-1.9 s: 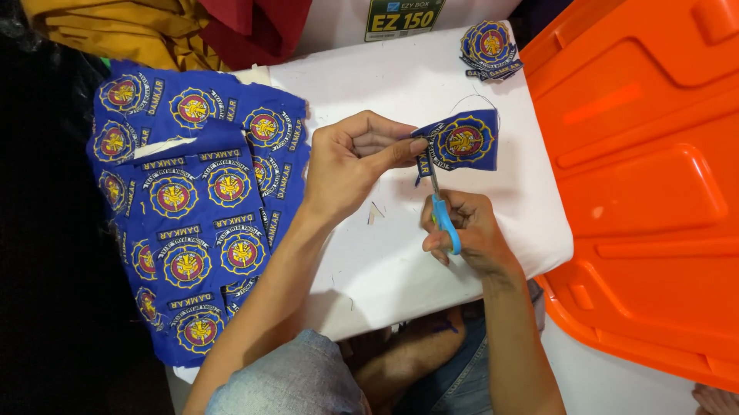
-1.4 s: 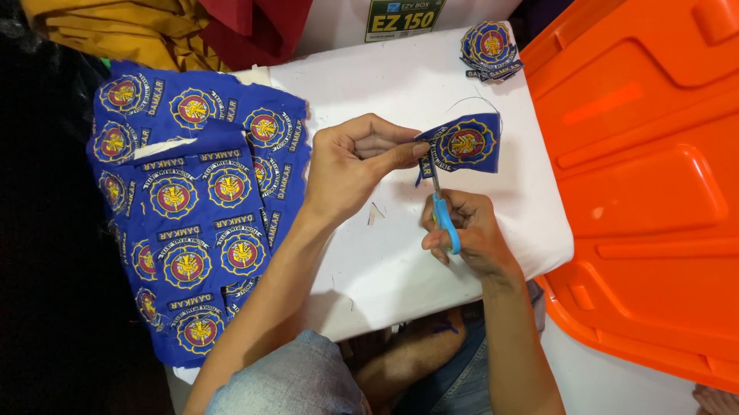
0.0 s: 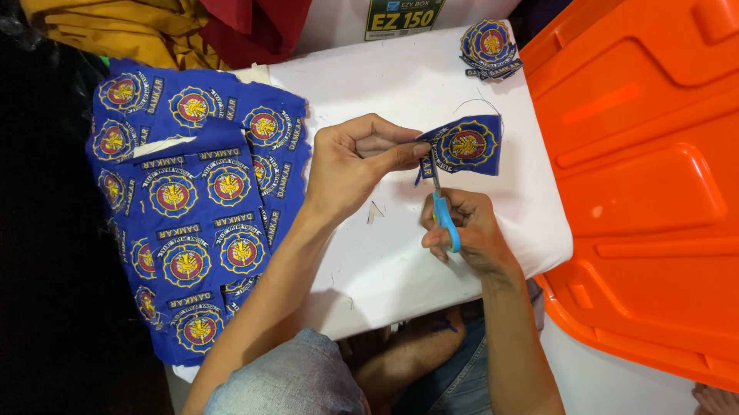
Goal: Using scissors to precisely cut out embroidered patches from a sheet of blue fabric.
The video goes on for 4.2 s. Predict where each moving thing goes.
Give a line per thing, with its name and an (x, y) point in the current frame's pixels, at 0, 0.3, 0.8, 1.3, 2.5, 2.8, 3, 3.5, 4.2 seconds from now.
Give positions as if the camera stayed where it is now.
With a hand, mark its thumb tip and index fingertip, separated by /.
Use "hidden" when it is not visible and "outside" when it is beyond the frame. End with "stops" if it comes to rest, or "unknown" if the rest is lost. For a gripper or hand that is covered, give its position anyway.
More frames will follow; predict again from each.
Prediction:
blue embroidered DAMKAR patch: (463, 146) (464, 150) (464, 149) (459, 131) (454, 133) (453, 130) (453, 132) (445, 148) (447, 152)
left hand: (425, 150)/(418, 136) (425, 152)/(419, 138) (425, 150)/(419, 136) (419, 144)/(411, 130) (413, 137)/(405, 122) stops

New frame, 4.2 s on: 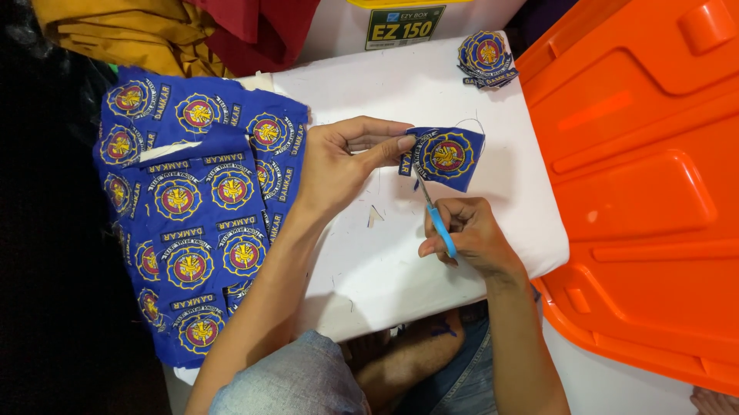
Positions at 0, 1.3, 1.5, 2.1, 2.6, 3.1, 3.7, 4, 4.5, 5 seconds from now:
blue-handled scissors: (434, 211) (434, 205) (433, 200) (432, 197) (431, 197) (431, 195) (439, 200) stops
blue embroidered DAMKAR patch: (445, 157) (440, 119) (442, 118) (448, 121) (448, 122) (446, 124) (450, 124) (447, 125) (445, 128) (445, 132)
left hand: (410, 142)/(407, 126) (410, 143)/(411, 111) (409, 144)/(409, 109) (414, 150)/(417, 114) (413, 150)/(417, 115) (417, 153)/(420, 116) stops
right hand: (415, 248)/(446, 241) (409, 226)/(435, 228) (402, 221)/(438, 219) (406, 218)/(438, 223) (407, 218)/(437, 222) (412, 218)/(436, 223) (419, 234)/(443, 235) (418, 233)/(442, 236) (418, 235)/(438, 234) (417, 233)/(436, 233)

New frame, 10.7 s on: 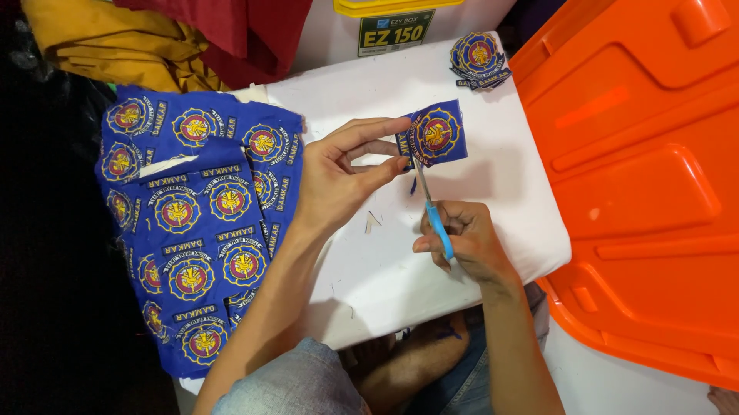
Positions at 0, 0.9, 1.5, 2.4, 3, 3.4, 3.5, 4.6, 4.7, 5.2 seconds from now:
blue embroidered DAMKAR patch: (433, 135) (429, 156) (427, 155) (427, 143) (428, 141) (428, 139) (428, 139) (429, 136) (429, 134) (426, 149)

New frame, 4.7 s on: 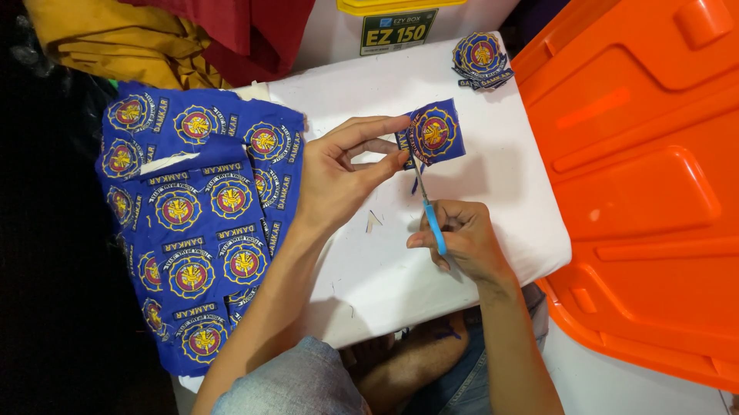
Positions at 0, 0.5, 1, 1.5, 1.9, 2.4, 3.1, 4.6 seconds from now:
blue-handled scissors: (428, 206) (428, 208) (427, 211) (427, 211) (428, 211) (428, 211) (430, 216) (486, 161)
blue embroidered DAMKAR patch: (432, 134) (428, 148) (425, 156) (425, 156) (425, 156) (425, 155) (424, 143) (438, 140)
right hand: (408, 240)/(438, 244) (413, 246)/(438, 243) (412, 247)/(440, 246) (411, 248)/(440, 248) (412, 247)/(440, 247) (410, 247)/(438, 246) (412, 252)/(441, 250) (435, 154)/(451, 155)

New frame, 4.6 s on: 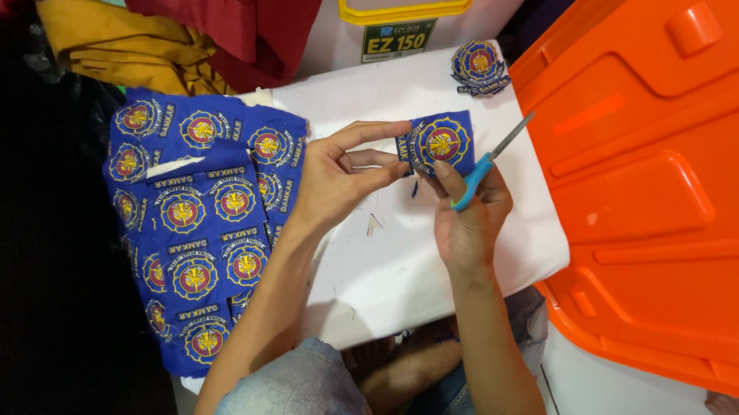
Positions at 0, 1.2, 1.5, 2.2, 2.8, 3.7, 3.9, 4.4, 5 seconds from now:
blue-handled scissors: (484, 165) (459, 177) (421, 198) (425, 207) (427, 205) (430, 205) (428, 206) (421, 199) (399, 161)
blue embroidered DAMKAR patch: (438, 144) (395, 144) (389, 153) (389, 164) (391, 160) (391, 163) (392, 162) (380, 158) (351, 135)
left hand: (410, 173)/(403, 123) (406, 166)/(396, 135) (403, 167)/(396, 147) (403, 163)/(393, 159) (407, 159)/(398, 154) (407, 160)/(399, 154) (410, 165)/(402, 154) (400, 157)/(390, 153) (366, 125)/(355, 136)
right hand: (435, 158)/(450, 159) (420, 186)/(430, 194) (392, 220)/(407, 215) (397, 240)/(413, 232) (401, 238)/(418, 240) (404, 239)/(422, 241) (404, 242)/(416, 235) (386, 231)/(402, 207) (378, 200)/(386, 182)

